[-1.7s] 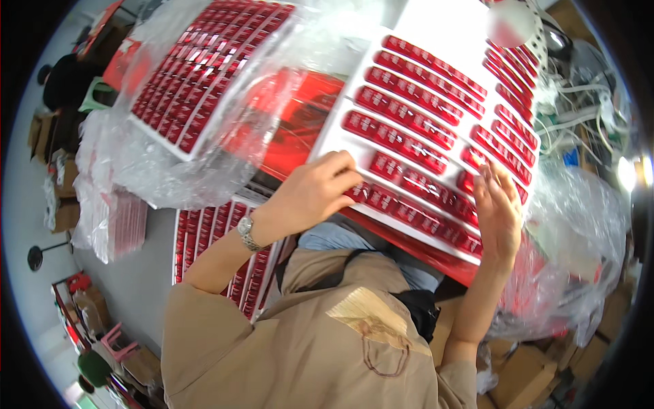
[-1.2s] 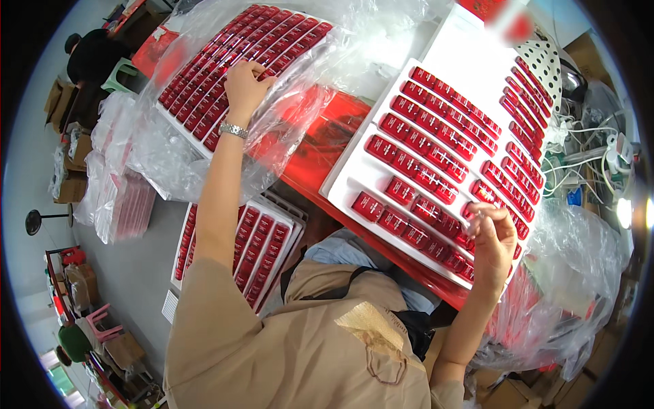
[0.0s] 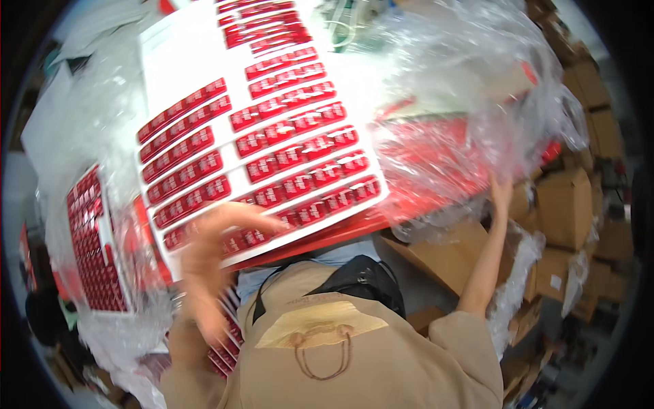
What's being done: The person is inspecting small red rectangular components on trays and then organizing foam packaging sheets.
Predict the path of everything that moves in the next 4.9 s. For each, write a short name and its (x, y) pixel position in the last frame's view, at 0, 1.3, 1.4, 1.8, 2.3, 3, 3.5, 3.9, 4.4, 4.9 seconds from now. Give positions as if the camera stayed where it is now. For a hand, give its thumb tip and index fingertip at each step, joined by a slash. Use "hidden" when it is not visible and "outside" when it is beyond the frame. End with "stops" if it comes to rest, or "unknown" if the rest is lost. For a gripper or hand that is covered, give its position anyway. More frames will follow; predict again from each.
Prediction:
clear plastic bag: (470, 112) (469, 100) (469, 102) (464, 90) stops
red cap: (216, 190) (216, 190) (216, 190) (216, 190) (224, 187) (220, 175) (219, 164) (223, 176) (234, 181) (234, 181)
red cap: (209, 163) (209, 163) (209, 163) (209, 163) (209, 163) (209, 163) (209, 163) (209, 163) (215, 162) (237, 199)
clear plastic insert: hidden hidden hidden hidden hidden (283, 131) (259, 119) (227, 164) hidden hidden
clear plastic insert: hidden hidden hidden hidden hidden hidden hidden hidden (282, 119) (234, 180)
left hand: (234, 333)/(250, 212) (319, 97)/(343, 76) (307, 106)/(324, 90) (110, 148)/(131, 128) (227, 196)/(220, 178) (226, 187)/(215, 162) (221, 178)/(211, 155) (224, 190)/(213, 166) (215, 169)/(207, 149) (233, 210)/(228, 186)
right hand: (493, 172)/(506, 168) (548, 94)/(551, 93) (566, 114)/(574, 109) (414, 111)/(421, 97) (438, 94)/(436, 91) (278, 118)/(281, 112) (259, 104)/(261, 91) (221, 165)/(224, 158) (287, 111)/(285, 99) (227, 172)/(240, 158)

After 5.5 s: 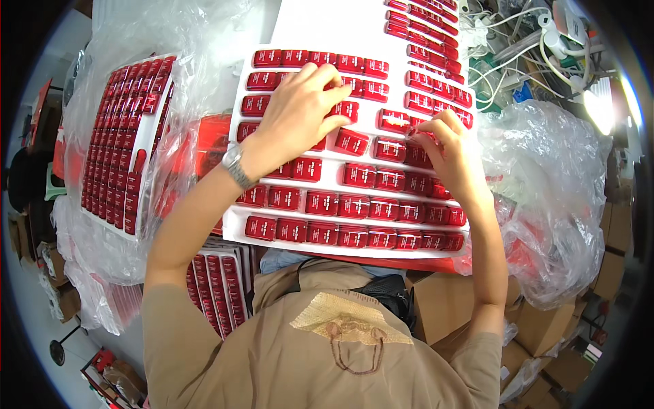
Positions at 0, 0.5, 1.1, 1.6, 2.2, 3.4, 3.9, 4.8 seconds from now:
red cap: (345, 110) (370, 132) (367, 116) stops
red cap: (312, 138) (312, 138) (312, 138) (312, 138) (310, 136) (332, 139) stops
clear plastic insert: hidden hidden hidden hidden hidden (511, 200) (429, 163) (338, 170)
left hand: (346, 116)/(347, 92) (377, 152)/(371, 125) (343, 137)/(341, 109) (329, 121)/(329, 102) (304, 145)/(307, 124) (326, 151)/(326, 118) (334, 160)/(342, 131) (318, 182)/(317, 156)
right hand: (415, 141)/(419, 127) (394, 138)/(396, 130) (421, 122)/(422, 132) (500, 199)/(505, 196) (440, 169)/(445, 151) (518, 186)/(516, 183) (442, 168)/(444, 159) (388, 173)/(392, 171)

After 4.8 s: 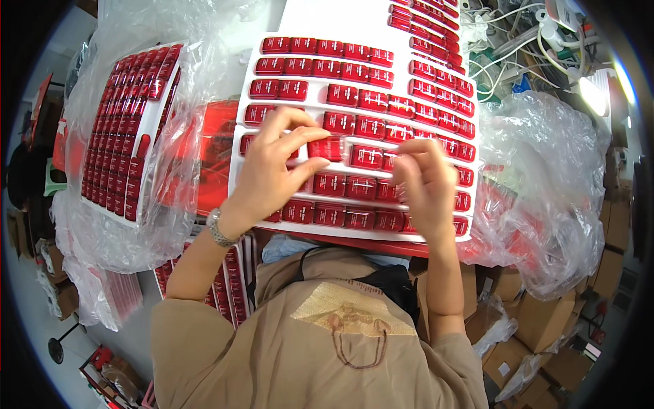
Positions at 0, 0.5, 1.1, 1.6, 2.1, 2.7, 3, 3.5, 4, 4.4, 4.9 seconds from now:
red cap: (250, 145) hidden hidden (275, 150) (249, 146) (275, 147) stops
red cap: hidden (290, 117) (290, 117) (290, 117) (290, 117) (290, 117) (290, 117) (290, 116) (306, 127) (305, 119) (305, 119)
red cap: (260, 115) (260, 115) (260, 115) (260, 115) (260, 115) (260, 115) (260, 115) (261, 115) (263, 115) (265, 116) (294, 115)
left hand: (325, 163)/(324, 136) (286, 166)/(286, 138) (297, 159)/(304, 138) (283, 163)/(281, 135) (254, 153)/(252, 130) (258, 188)/(243, 162) (260, 199)/(250, 175) (291, 127)/(293, 105) (310, 140)/(309, 114) (284, 126)/(284, 100) (295, 134)/(294, 104)
right hand: (394, 152)/(398, 152) (384, 162)/(388, 136) (504, 166)/(513, 161) (485, 160)/(482, 148) (494, 119)/(474, 120) (474, 143)/(464, 120) (480, 145)/(469, 127) (399, 114)/(378, 92) (403, 202)/(427, 143) (484, 188)/(495, 177) (470, 109)/(457, 106)

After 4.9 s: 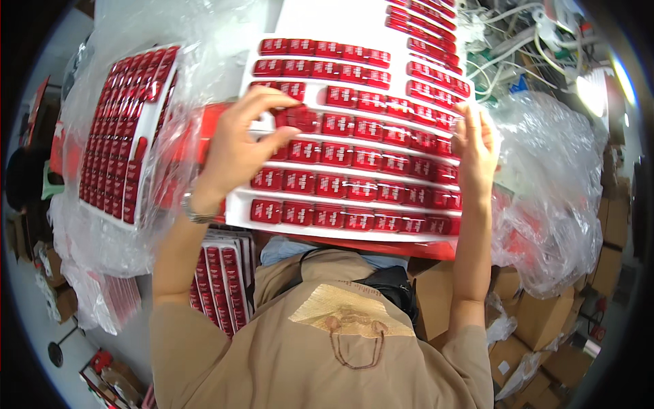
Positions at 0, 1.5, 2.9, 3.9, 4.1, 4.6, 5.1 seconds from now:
red cap: (293, 118) (272, 119) stops
red cap: (291, 91) (371, 136) (306, 93) stops
red cap: (262, 91) (262, 91) (266, 93) (280, 90) (280, 90) hidden hidden
red cap: (377, 79) (377, 79) (377, 79) (382, 79) (399, 98) (388, 82) (388, 82)
red cap: (378, 58) (378, 58) (378, 58) (378, 58) (378, 58) (375, 60) (434, 106)
clear plastic insert: hidden hidden hidden (462, 122) (424, 101) hidden hidden
left hand: (294, 137)/(293, 107) (368, 154)/(368, 121) (265, 103)/(263, 82) (383, 85)/(387, 69) (396, 107)/(402, 86) (370, 63)/(369, 50) (424, 116)/(425, 103)
right hand: (468, 110)/(455, 107) (406, 144)/(405, 121) (512, 166)/(504, 156) (463, 106)/(461, 99) (422, 76)/(422, 86) (462, 86)/(453, 76) (441, 112)/(453, 90)

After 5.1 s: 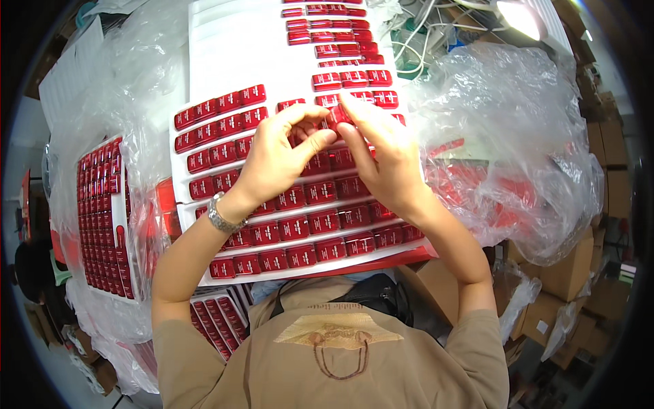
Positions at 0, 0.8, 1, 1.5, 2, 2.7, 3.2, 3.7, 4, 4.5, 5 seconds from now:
red cap: (339, 118) (296, 85) stops
red cap: (252, 94) (252, 95) (251, 95) (317, 116) (258, 95) (271, 90) stops
red cap: (254, 117) (254, 117) (254, 117) (254, 117) (254, 117) (258, 115) (262, 134) (263, 116) (273, 112) stops
red cap: (230, 125) (230, 125) (230, 125) (230, 125) hidden hidden hidden hidden (233, 124) (276, 133) (240, 121)
clear plastic insert: hidden hidden hidden hidden hidden (389, 125) (289, 138) hidden hidden hidden hidden
clear plastic insert: hidden hidden hidden hidden hidden hidden hidden hidden (368, 114) (282, 128) hidden
left hand: (331, 134)/(331, 118) (255, 101)/(252, 86) (252, 103)/(251, 87) (327, 136)/(321, 107) (257, 102)/(257, 86) (255, 127)/(252, 105) (255, 148)/(257, 122) (260, 123)/(253, 109) (237, 129)/(234, 107) (276, 145)/(274, 123) (242, 128)/(240, 112)
right hand: (340, 126)/(344, 95) (421, 152)/(419, 142) (449, 127)/(449, 126) (308, 78)/(312, 73) (434, 172)/(434, 155) (363, 133)/(378, 134) (286, 153)/(322, 160) (347, 106)/(342, 108) (364, 123)/(357, 103) (349, 177)/(336, 140) (479, 173)/(481, 165)

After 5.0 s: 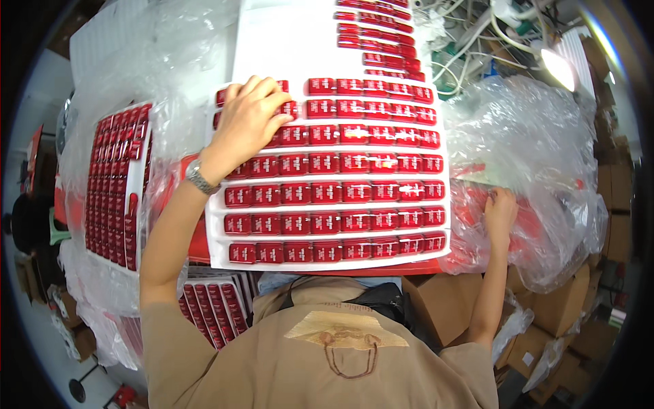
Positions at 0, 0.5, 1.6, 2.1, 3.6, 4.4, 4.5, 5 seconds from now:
red cap: (278, 87) (279, 85) (293, 87) (293, 87) (293, 87) hidden hidden hidden
red cap: hidden hidden (254, 90) (354, 130) (266, 92) stops
left hand: (286, 117)/(287, 101) (277, 95)/(277, 76) (254, 96)/(252, 82) (344, 148)/(342, 122) (311, 134)/(321, 128) (345, 277)/(349, 257) (360, 262)/(362, 243) (352, 260)/(358, 246)
right hand: (494, 198)/(497, 191) (420, 106)/(415, 109) (491, 159)/(494, 155) (404, 177)/(399, 159) (375, 185)/(377, 177) (364, 318)/(350, 301) (392, 351)/(381, 347) outside

